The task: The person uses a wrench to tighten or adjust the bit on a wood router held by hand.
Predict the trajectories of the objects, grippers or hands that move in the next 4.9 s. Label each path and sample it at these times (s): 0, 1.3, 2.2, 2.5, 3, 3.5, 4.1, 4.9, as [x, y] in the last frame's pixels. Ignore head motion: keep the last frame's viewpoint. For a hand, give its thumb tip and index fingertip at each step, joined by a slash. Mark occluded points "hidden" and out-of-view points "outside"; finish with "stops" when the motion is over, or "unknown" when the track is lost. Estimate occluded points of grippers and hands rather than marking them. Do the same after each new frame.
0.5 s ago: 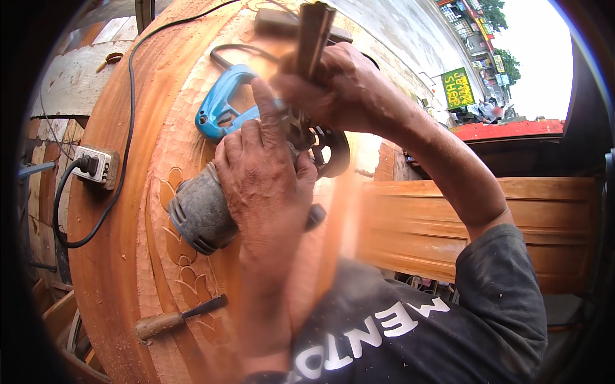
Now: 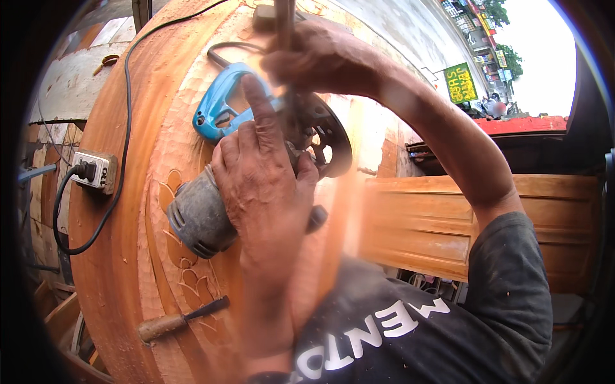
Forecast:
grey wood router with blue handle: [252, 173] [248, 172] [239, 177] [240, 177] [236, 180] [236, 178] [245, 178] [244, 168]
long metal wrench: [286, 58] [423, 144] [356, 196] [360, 192] [357, 138] [293, 75] [249, 66] [409, 142]
left hand: [294, 156]/[251, 72] [296, 158]/[224, 80] [288, 158]/[235, 76] [286, 160]/[238, 75] [288, 161]/[239, 77] [283, 159]/[238, 75] [286, 157]/[224, 75] [276, 159]/[261, 141]
right hand: [261, 66]/[277, 77] [348, 132]/[339, 128] [328, 181]/[336, 182] [326, 176]/[340, 181] [294, 136]/[315, 129] [251, 99]/[292, 101] [231, 91]/[263, 94] [389, 135]/[380, 138]

